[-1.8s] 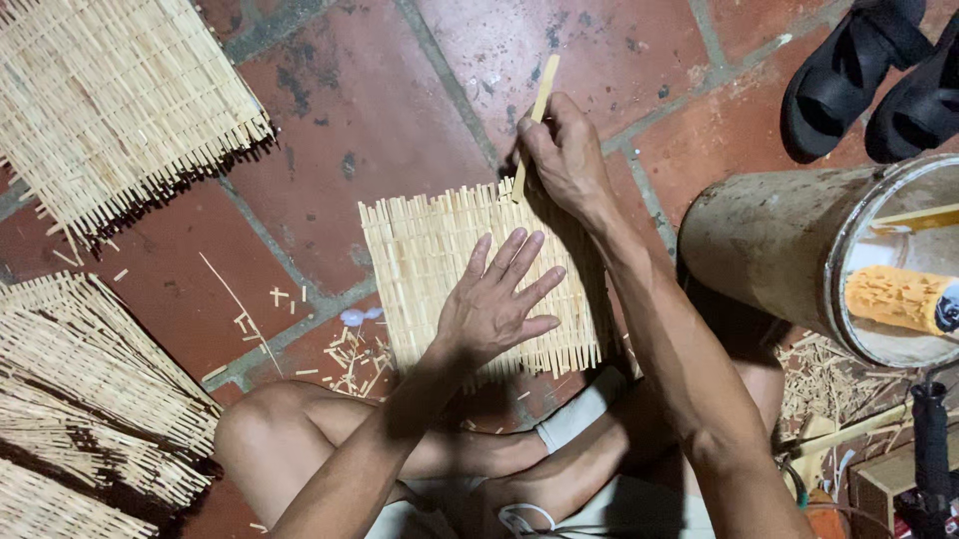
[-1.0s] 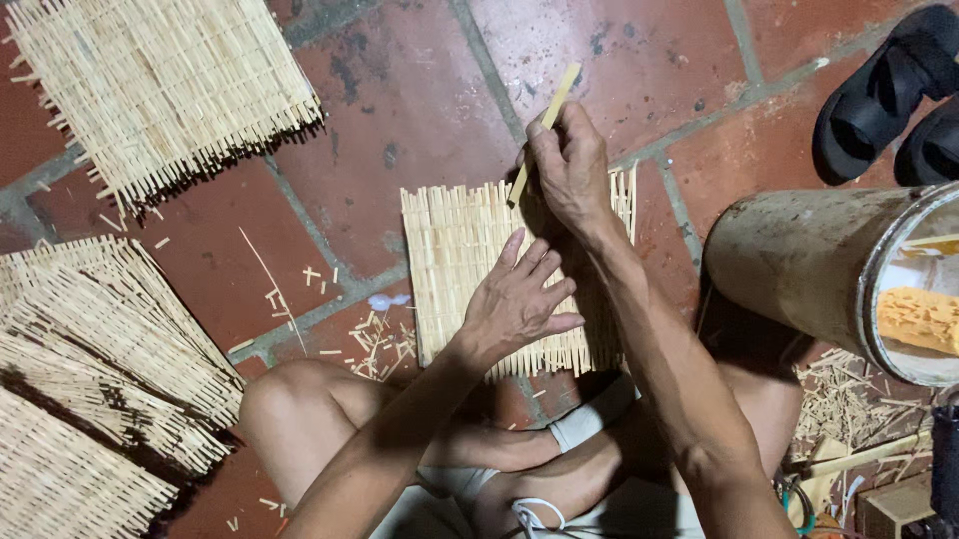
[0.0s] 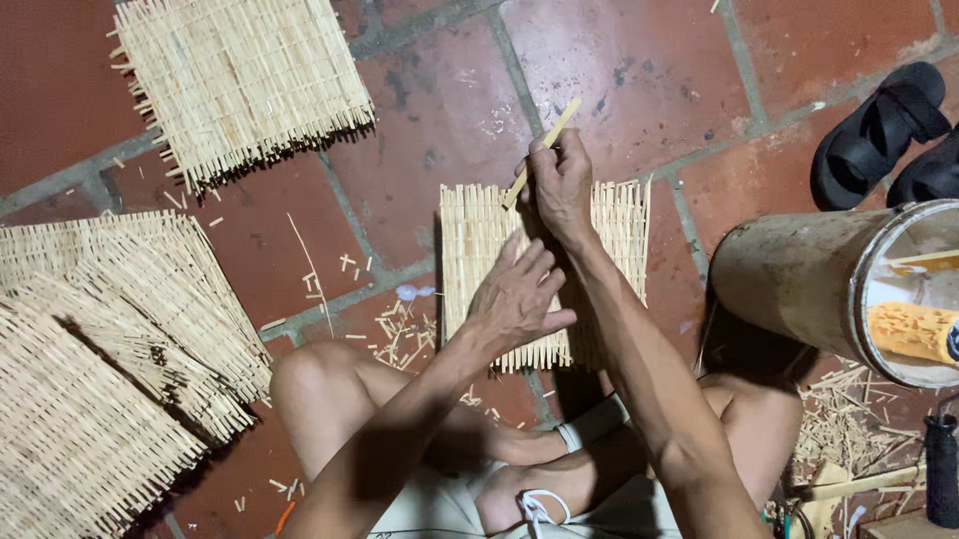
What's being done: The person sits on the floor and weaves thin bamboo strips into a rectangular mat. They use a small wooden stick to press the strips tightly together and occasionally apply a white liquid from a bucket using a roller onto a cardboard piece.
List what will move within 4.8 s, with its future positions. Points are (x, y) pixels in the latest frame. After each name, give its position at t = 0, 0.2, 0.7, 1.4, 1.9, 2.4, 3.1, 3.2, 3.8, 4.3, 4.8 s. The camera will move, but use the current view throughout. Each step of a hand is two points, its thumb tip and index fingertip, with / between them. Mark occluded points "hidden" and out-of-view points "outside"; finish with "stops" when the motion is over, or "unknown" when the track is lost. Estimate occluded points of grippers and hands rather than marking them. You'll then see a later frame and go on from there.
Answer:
small flat bamboo stick: (541, 153) (539, 151) (539, 148) (503, 148) (501, 147) (506, 145) (478, 147) (485, 146) (636, 156) (676, 288) (711, 329)
left hand: (578, 316)/(559, 272) (566, 327)/(551, 273) (566, 323)/(548, 276) (558, 329)/(534, 295) (554, 326)/(528, 301) (557, 328)/(532, 300) (552, 329)/(529, 306) (551, 325)/(528, 304) (543, 246)/(542, 216) (446, 296)/(447, 282) (435, 302)/(427, 285)
right hand: (538, 136)/(538, 144) (538, 142)/(540, 148) (543, 131)/(541, 141) (507, 139)/(508, 145) (510, 138)/(508, 143) (519, 129)/(518, 138) (493, 138)/(496, 146) (501, 139)/(501, 146) (653, 135)/(651, 120) (659, 279)/(660, 266) (633, 297)/(638, 288)

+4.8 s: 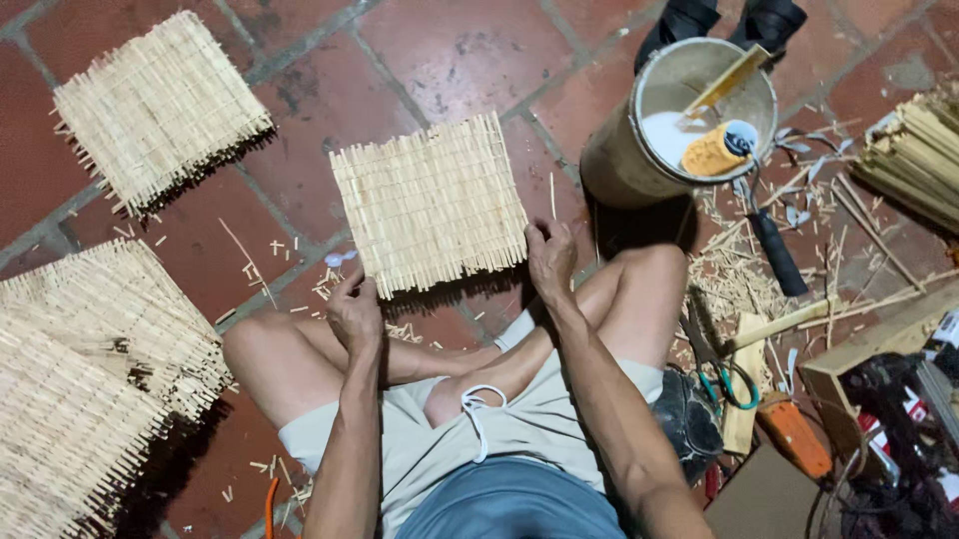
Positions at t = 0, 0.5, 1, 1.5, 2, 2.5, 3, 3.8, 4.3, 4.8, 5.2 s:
left hand: (368, 276)/(360, 265) (361, 281)/(355, 270) (457, 224)/(456, 205) (511, 236)/(521, 228) (517, 235)/(527, 227) (399, 226)/(386, 207) (359, 259)/(335, 245) (365, 239)/(344, 221) (368, 240)/(346, 219) (423, 220)/(425, 223) (522, 216)/(515, 194)
right hand: (533, 226)/(538, 220) (523, 236)/(524, 229) (523, 254)/(524, 249) (533, 259)/(529, 252) (533, 264)/(531, 257) (529, 235)/(530, 227) (519, 191)/(528, 176) (506, 151)/(505, 147) (501, 154)/(498, 146) (501, 158)/(498, 153) (498, 169)/(500, 165)

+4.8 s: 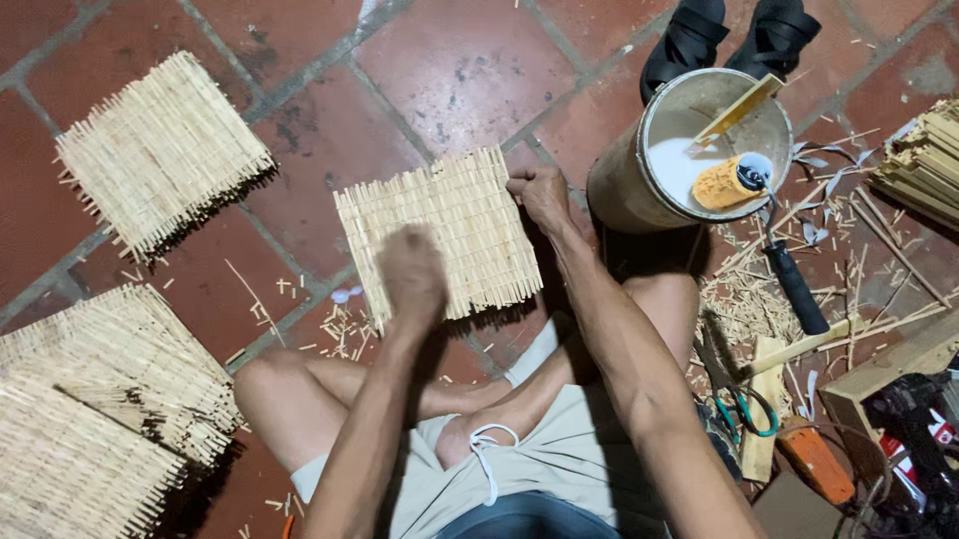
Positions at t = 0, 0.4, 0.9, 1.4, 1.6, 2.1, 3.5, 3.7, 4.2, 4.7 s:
woven bamboo mat: (439, 240) (438, 245) (437, 246) (437, 246) (438, 246) (436, 246) (375, 209) (255, 173) (167, 158) (138, 132)
left hand: (427, 245)/(429, 247) (527, 238)/(519, 216) (525, 244)/(518, 218) (525, 241)/(518, 217) (527, 241)/(519, 217) (499, 219)/(503, 224) (309, 254)/(308, 243) (208, 239)/(203, 230) (123, 227)/(114, 221) (90, 201)/(78, 185)
right hand: (504, 179)/(501, 174) (501, 191)/(503, 185) (493, 161)/(492, 159) (493, 163)/(495, 157) (492, 161)/(494, 155) (529, 211)/(529, 201) (473, 174)/(472, 180) (356, 130)/(353, 131) (273, 118)/(272, 115) (230, 80)/(226, 79)

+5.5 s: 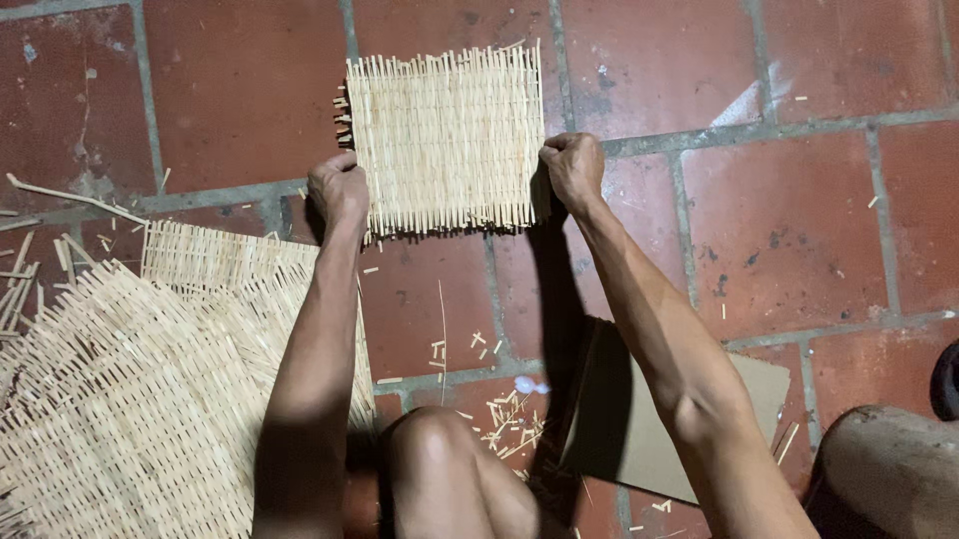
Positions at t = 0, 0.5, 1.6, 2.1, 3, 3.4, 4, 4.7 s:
left hand: (356, 166)/(353, 148) (348, 167)/(357, 150) (554, 387)/(537, 358) (555, 418)/(543, 385) (559, 426)/(554, 396) (578, 420)/(585, 392) (594, 410)/(595, 387) (583, 419)/(584, 400)
right hand: (541, 141)/(543, 134) (539, 142)/(542, 136) outside outside outside outside outside outside

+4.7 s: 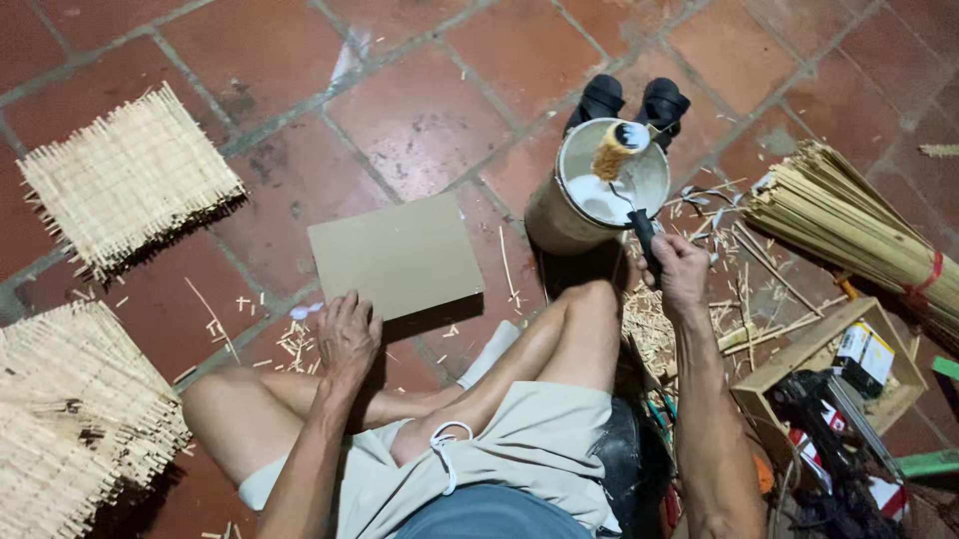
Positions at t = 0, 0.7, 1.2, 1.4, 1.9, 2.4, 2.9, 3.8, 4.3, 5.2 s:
orange paint roller with black handle: (619, 151) (607, 156) (426, 199) (361, 243) (438, 245) (423, 240) (342, 261) (342, 239) (445, 212) (462, 217)
left hand: (378, 317)/(367, 303) (373, 320)/(363, 303) (343, 317)/(332, 306) (344, 320)/(335, 308) (349, 325)/(344, 315) (356, 325)/(348, 319) stops
right hand: (656, 237)/(646, 239) (651, 247)/(660, 230) (524, 235)/(526, 211) (454, 244)/(450, 223) (528, 219)/(510, 205) (486, 198)/(483, 189) (410, 217)/(395, 209) (411, 197)/(396, 185) (502, 175)/(490, 161) (528, 184)/(515, 167)

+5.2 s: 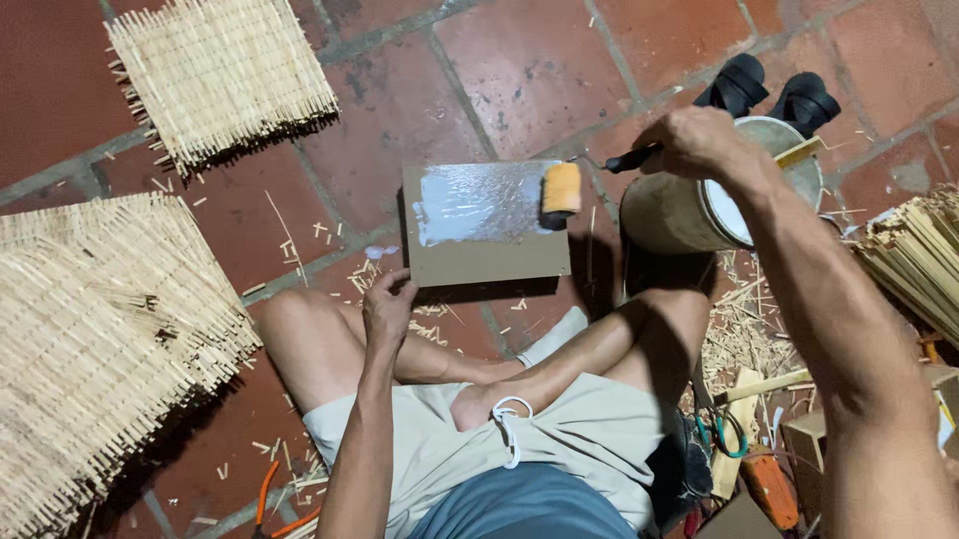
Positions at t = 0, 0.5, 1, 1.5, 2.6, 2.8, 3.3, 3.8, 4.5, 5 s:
orange paint roller with black handle: (560, 190) (422, 162) (532, 257) (419, 270) (485, 236) (552, 228) (406, 147) (441, 282) (451, 174) (563, 136)
left hand: (415, 280)/(409, 271) (416, 276)/(409, 267) (419, 271)/(416, 263) (357, 268)/(346, 252) (311, 272)/(333, 266) (312, 258)/(334, 252) (316, 256)/(339, 250) (327, 259)/(350, 249) (325, 266)/(342, 256) (327, 275)/(344, 266)
right hand: (643, 170)/(632, 147) (493, 184)/(497, 174) (612, 287)/(611, 268) (504, 247)/(485, 234) (567, 210)/(556, 198) (643, 204)/(632, 195) (460, 196)/(444, 175) (499, 353)/(488, 312) (524, 145)/(520, 131) (637, 181)/(645, 176)

